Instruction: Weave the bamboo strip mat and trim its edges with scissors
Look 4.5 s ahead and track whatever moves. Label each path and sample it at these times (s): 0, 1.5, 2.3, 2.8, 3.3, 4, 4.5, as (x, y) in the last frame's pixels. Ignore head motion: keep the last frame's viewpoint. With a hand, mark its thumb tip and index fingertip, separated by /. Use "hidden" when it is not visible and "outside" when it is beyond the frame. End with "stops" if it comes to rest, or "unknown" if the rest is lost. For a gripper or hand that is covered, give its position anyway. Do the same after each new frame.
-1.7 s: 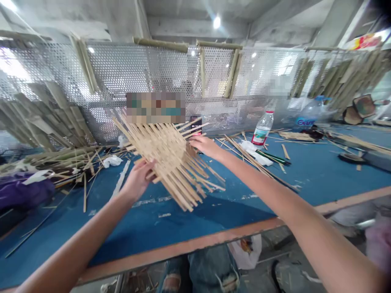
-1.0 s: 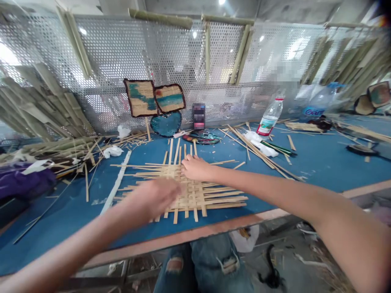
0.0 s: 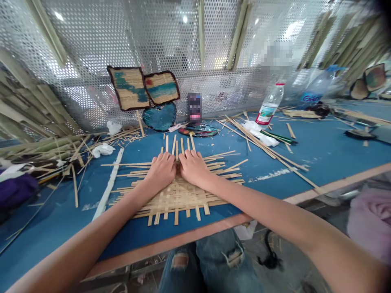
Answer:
woven bamboo strip mat: (177, 183) (177, 183) (178, 185) (160, 155) (214, 58) (172, 113) (160, 108)
left hand: (173, 164)/(174, 164) (178, 190)/(179, 175) (145, 217)/(152, 193) unknown
right hand: (182, 164)/(181, 161) (181, 186)/(180, 172) (225, 212)/(213, 185) (209, 172)/(197, 164) (220, 100)/(215, 103) (197, 136)/(194, 140) (189, 146)/(186, 146)

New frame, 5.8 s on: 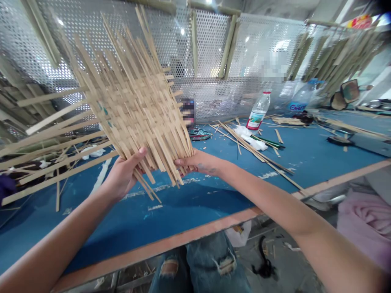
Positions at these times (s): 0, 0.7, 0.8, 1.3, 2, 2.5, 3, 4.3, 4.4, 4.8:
woven bamboo strip mat: (136, 110) (139, 114) (147, 122) (120, 72) (129, 90) (145, 130) (127, 111) (125, 139) (124, 143) (168, 164)
left hand: (148, 148)/(149, 147) (154, 159)/(153, 155) (155, 160)/(155, 156) (154, 161)/(153, 157) (154, 162)/(153, 163) (147, 152)/(155, 154) (157, 162)/(157, 170) (143, 157)/(145, 151) (148, 168)/(148, 164) (202, 179)/(210, 174)
right hand: (175, 165)/(171, 162) (176, 161)/(171, 160) (175, 162)/(170, 159) (176, 162)/(169, 158) (176, 162)/(169, 158) (178, 156)/(173, 159) unknown

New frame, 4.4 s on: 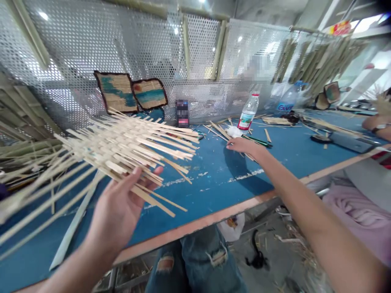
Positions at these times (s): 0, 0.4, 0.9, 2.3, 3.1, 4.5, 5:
woven bamboo strip mat: (119, 145) (163, 164) (162, 169) (178, 171) (180, 169) (161, 175) (160, 175)
long flat bamboo strip: hidden hidden (260, 143) (250, 162) (255, 165) (201, 191) (247, 176)
left hand: (143, 170)/(143, 166) (195, 178)/(202, 173) unknown
right hand: (228, 147)/(228, 148) (236, 144)/(236, 143) (244, 134)/(243, 136) (226, 149)/(222, 146) (236, 153)/(236, 154) (210, 185)/(209, 187) (249, 170)/(256, 178)

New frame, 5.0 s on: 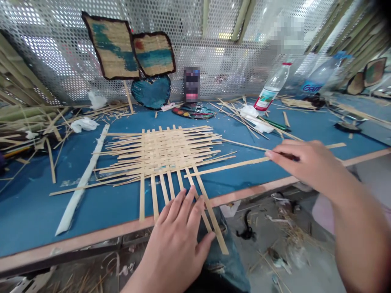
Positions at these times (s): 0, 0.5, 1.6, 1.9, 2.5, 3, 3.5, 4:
long flat bamboo strip: (263, 160) (268, 158) (251, 169) (257, 172) (250, 171) (243, 172) (233, 166) (234, 165)
left hand: (209, 227)/(205, 198) (214, 229)/(205, 201) (209, 219)/(204, 197) (206, 217)/(203, 197) (202, 235)/(204, 204) (184, 217)/(190, 205) (181, 204)/(185, 200) (173, 197)/(180, 197)
right hand: (268, 153)/(272, 163) (274, 152)/(277, 161) (261, 163)/(272, 177) (271, 165)/(285, 178) (258, 163)/(259, 168) (191, 176)/(189, 177) (186, 175)/(188, 177) (198, 173)/(195, 177)

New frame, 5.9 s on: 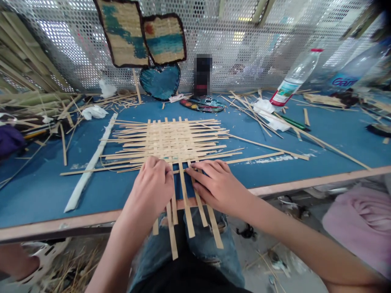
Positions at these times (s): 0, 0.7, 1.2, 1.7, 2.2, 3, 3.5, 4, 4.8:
long flat bamboo strip: (230, 162) (220, 163) (218, 163) (218, 163) (219, 164) (223, 167) (221, 167) (206, 170) (204, 171)
left hand: (168, 171)/(171, 175) (177, 249)/(167, 196) (157, 222)/(172, 217) (144, 223)/(161, 213) (158, 208)/(158, 202) (158, 174)/(157, 177) (148, 170)/(148, 174) (129, 177)/(132, 174) (138, 183)/(140, 174)
right hand: (195, 183)/(187, 171) (177, 180)/(170, 177) (176, 182)/(168, 176) (176, 184)/(166, 177) (176, 181)/(169, 176) (175, 185)/(166, 175) (175, 185)/(163, 174) (161, 189)/(153, 177) (157, 186)/(148, 180)

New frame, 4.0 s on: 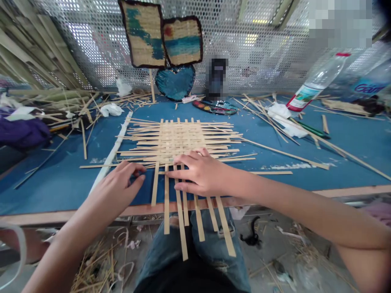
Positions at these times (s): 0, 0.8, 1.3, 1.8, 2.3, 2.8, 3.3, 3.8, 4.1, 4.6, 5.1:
long flat bamboo strip: (220, 173) (218, 173) (219, 174) (220, 173) (215, 172) (195, 172) (196, 172) (196, 173) (195, 173) (194, 169) (192, 169)
left hand: (145, 173)/(146, 171) (153, 180)/(154, 171) (155, 176)/(156, 169) (156, 174)/(157, 173) (155, 172)/(154, 177) (136, 173)/(136, 163) (153, 174)/(152, 174) (142, 172)/(136, 174) (143, 177)/(144, 165) (157, 169)/(162, 156) (155, 167)/(160, 158)
right hand: (176, 188)/(167, 176) (171, 184)/(162, 177) (173, 181)/(165, 176) (180, 170)/(177, 177) (176, 177)/(166, 172) (199, 169)/(184, 156) (217, 175)/(210, 162) (215, 174)/(210, 162) (216, 174)/(209, 163) (215, 167)/(209, 163) (218, 173)/(208, 163)

